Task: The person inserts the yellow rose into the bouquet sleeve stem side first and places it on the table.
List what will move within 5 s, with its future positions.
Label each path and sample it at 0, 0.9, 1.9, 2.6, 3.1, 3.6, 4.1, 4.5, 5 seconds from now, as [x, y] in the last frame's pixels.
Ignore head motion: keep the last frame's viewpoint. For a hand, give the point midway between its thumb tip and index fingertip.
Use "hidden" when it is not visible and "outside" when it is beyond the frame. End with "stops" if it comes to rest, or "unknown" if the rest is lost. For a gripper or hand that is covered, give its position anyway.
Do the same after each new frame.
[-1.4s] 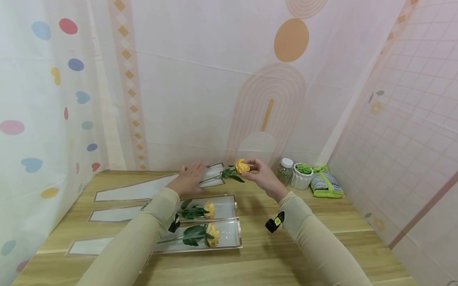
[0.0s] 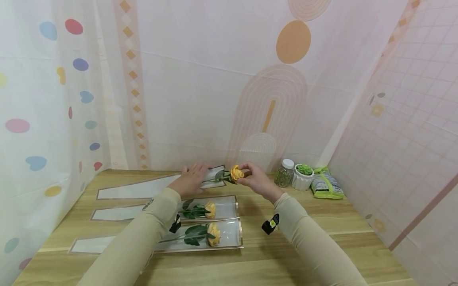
yellow rose: [225, 176] [221, 179] [220, 180] [218, 182] stops

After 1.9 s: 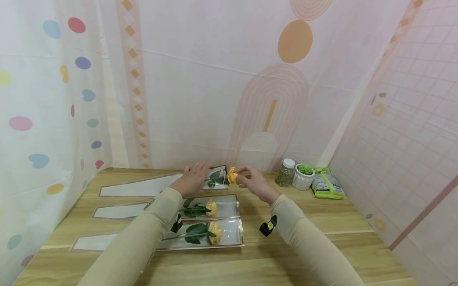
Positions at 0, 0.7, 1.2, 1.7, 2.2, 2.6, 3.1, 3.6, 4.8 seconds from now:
yellow rose: [220, 179] [219, 181] [217, 181] [217, 182] [217, 182] [216, 183] [216, 182] [214, 183] [209, 182]
clear bouquet sleeve: [165, 184] [166, 184] [169, 182] [171, 182] stops
right hand: [226, 176] [225, 178] [223, 178] [223, 179] [223, 179] [221, 179] [220, 177] [218, 173] [216, 173]

